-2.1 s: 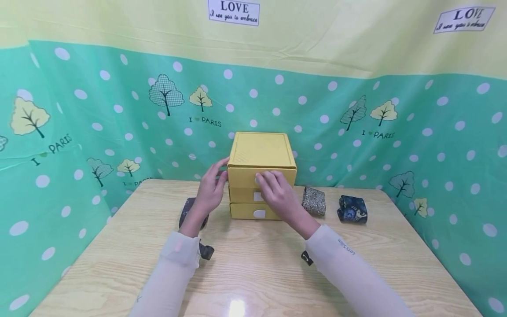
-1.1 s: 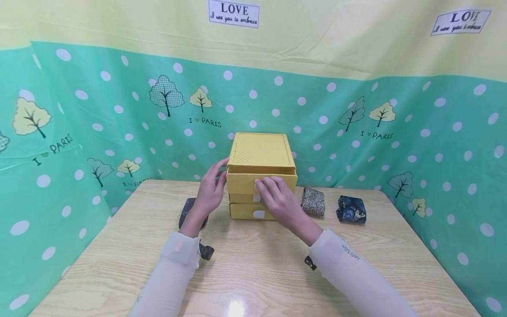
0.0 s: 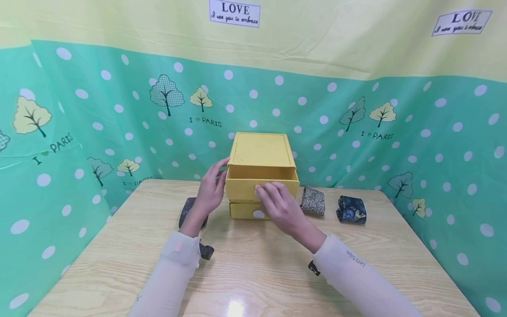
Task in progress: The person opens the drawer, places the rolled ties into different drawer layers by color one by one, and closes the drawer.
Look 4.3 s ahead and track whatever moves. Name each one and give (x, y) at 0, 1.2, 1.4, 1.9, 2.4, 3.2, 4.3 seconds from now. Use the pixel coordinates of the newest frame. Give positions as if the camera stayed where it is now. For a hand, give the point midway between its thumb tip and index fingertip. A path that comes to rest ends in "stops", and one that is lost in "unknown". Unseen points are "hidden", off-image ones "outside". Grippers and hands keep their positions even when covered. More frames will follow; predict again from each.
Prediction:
yellow drawer with white pull tab: (261, 184) (261, 188) (261, 189) (261, 191) (261, 192) (261, 195) (262, 199)
right hand: (256, 193) (254, 201) (255, 201) (256, 204) (256, 209) (256, 212) (257, 221)

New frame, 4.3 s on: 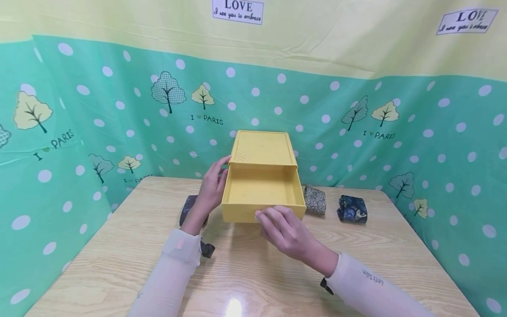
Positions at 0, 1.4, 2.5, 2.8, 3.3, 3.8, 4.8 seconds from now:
right hand: (258, 219) (278, 208) (313, 179) (312, 184) (308, 194) (306, 198) (310, 202)

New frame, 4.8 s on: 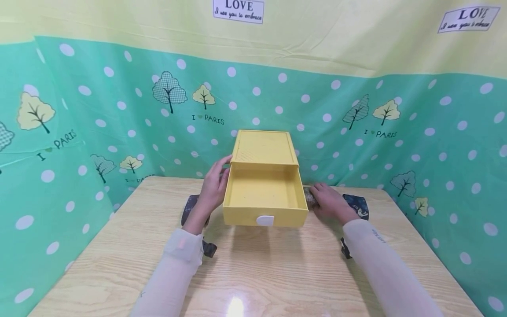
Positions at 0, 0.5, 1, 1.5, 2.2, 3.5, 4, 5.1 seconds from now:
brown and white speckled rolled tie: (315, 197) (315, 191) (314, 182) (315, 173) (319, 163) (282, 168) (268, 177) (265, 189)
right hand: (312, 201) (313, 195) (313, 185) (315, 176) (322, 165) (285, 169) (271, 177) (262, 194)

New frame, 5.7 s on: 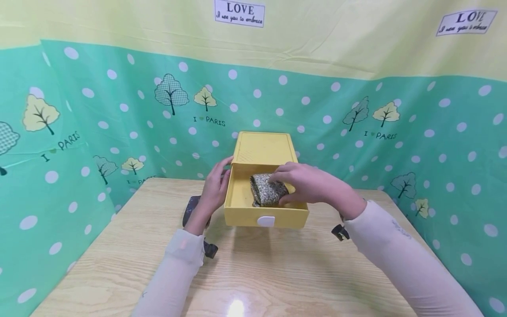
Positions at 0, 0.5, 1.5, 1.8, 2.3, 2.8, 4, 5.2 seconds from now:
right hand: (272, 197) (269, 191) (254, 221) (254, 224) (256, 224) (257, 220) (259, 213) (258, 206)

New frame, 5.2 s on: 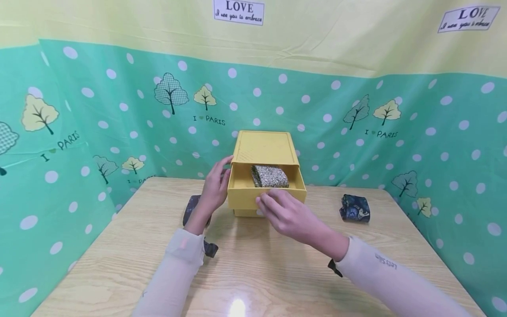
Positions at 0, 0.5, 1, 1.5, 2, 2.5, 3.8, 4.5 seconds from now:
yellow drawer with white pull tab: (265, 191) (265, 188) (265, 186) (265, 184) (265, 182) (265, 179) (265, 176) (265, 174)
right hand: (258, 205) (258, 201) (258, 196) (258, 194) (258, 189) (257, 185) (258, 180) (258, 177)

